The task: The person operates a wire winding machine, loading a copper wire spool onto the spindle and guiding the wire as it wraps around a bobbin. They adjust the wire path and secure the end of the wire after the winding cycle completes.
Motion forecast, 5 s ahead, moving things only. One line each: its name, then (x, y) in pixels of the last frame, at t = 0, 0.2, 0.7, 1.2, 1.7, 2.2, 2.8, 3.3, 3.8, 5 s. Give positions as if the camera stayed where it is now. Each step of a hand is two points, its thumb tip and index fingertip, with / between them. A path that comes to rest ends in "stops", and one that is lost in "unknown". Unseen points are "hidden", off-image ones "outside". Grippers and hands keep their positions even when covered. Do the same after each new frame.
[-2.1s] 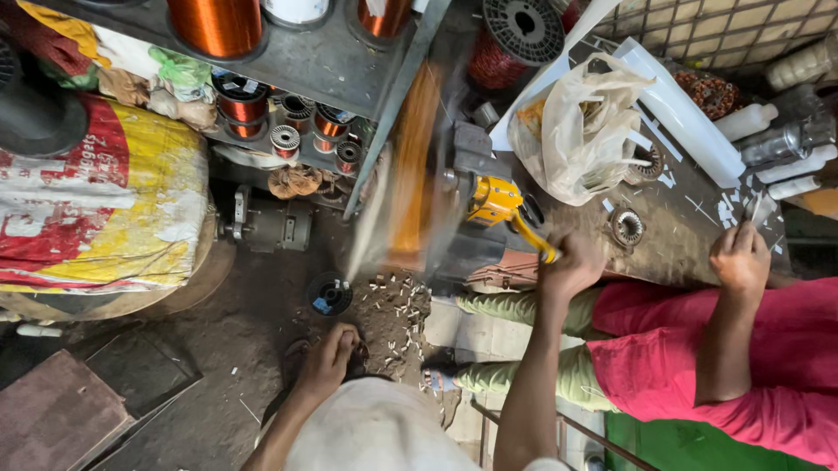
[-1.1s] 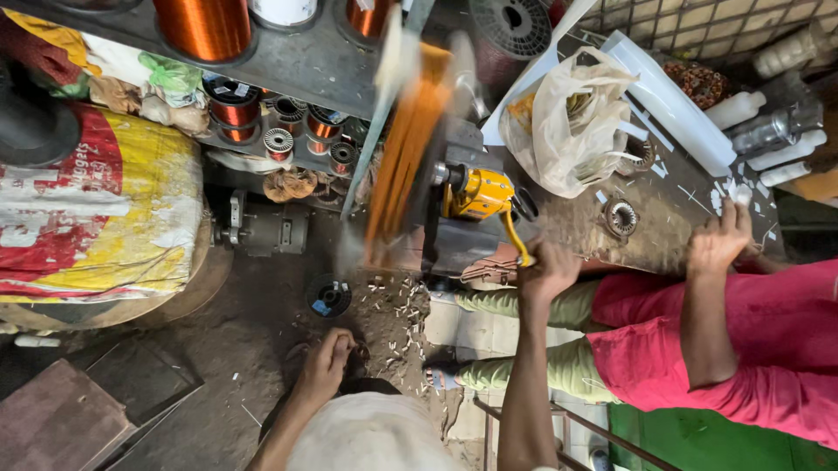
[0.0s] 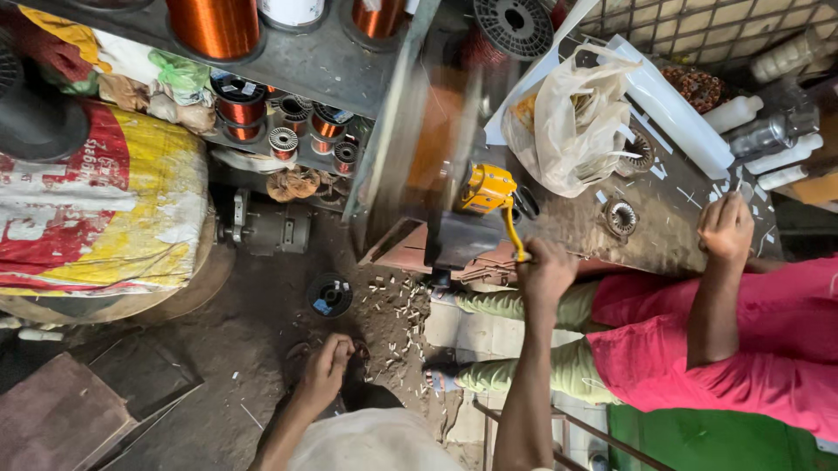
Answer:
yellow crank handle: (513, 232) (536, 226) (507, 203) (529, 233) (515, 202) (534, 216) (501, 229) (528, 194) (501, 231) (507, 225)
winding bobbin with copper coil: (424, 147) (422, 183) (411, 153) (419, 178) (412, 148) (408, 163) (411, 154) (408, 168) (417, 167) (405, 175)
left hand: (347, 349)/(349, 350) (347, 348)/(349, 347) (343, 355)/(345, 356) (343, 357)/(345, 355) (340, 355)/(344, 355) (345, 351)/(348, 353) (346, 360)/(349, 362) (350, 343)/(353, 345) (350, 340)/(353, 343) (352, 332)/(356, 335)
right hand: (527, 246)/(528, 250) (561, 213)/(563, 221) (503, 199)/(509, 197) (553, 221)/(559, 231) (505, 208)/(512, 204) (563, 202)/(561, 208) (507, 243)/(506, 243) (544, 178)/(547, 173) (507, 252)/(503, 248) (503, 234)/(504, 231)

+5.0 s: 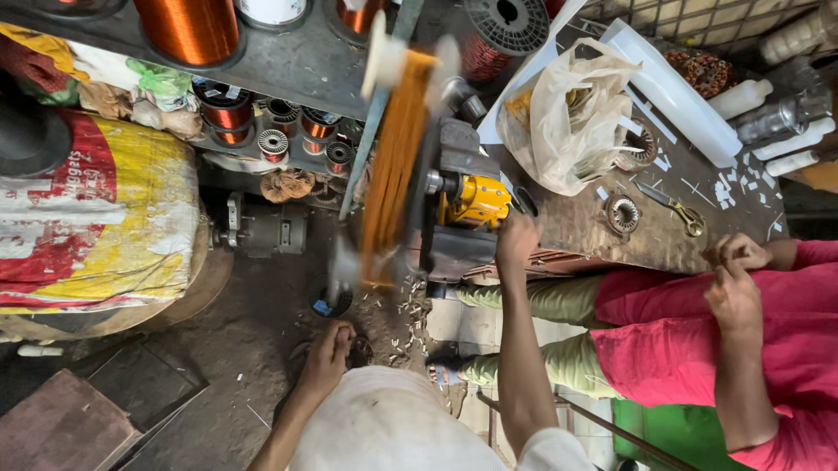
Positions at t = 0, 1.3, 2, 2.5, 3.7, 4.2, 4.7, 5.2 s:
yellow crank handle: (505, 213) (515, 183) (500, 226) (532, 211) (510, 234) (528, 194) (505, 196) (515, 223)
winding bobbin with copper coil: (397, 164) (398, 186) (414, 146) (404, 154) (414, 146) (417, 176) (417, 155) (400, 137)
left hand: (347, 330)/(351, 333) (346, 330)/(350, 334) (344, 335)/(348, 339) (345, 331)/(349, 334) (344, 349)/(348, 352) stops
right hand: (501, 223)/(502, 220) (522, 168)/(527, 162) (505, 241)/(509, 246) (561, 191)/(565, 204) (524, 246)/(525, 250) (548, 173)/(554, 173) (508, 191)/(509, 194) (532, 234)/(534, 238)

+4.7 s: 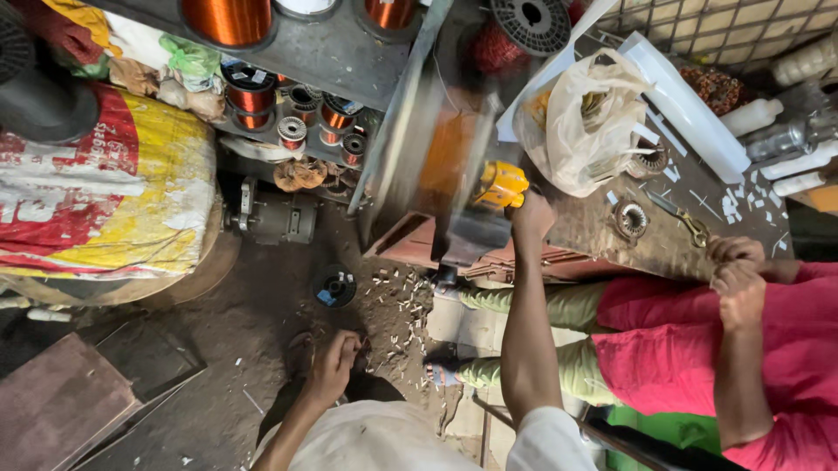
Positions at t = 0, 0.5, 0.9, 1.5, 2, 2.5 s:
yellow crank handle: (519, 200) (529, 224) (547, 192) (515, 206) (538, 225) (538, 183)
winding bobbin with copper coil: (435, 154) (423, 134) (430, 147) (432, 129) (421, 145) (436, 173)
right hand: (522, 195)/(523, 198) (546, 236)/(548, 240) (576, 173)/(572, 168) (519, 215)/(515, 211) (574, 213)/(570, 231) (549, 173)/(553, 166)

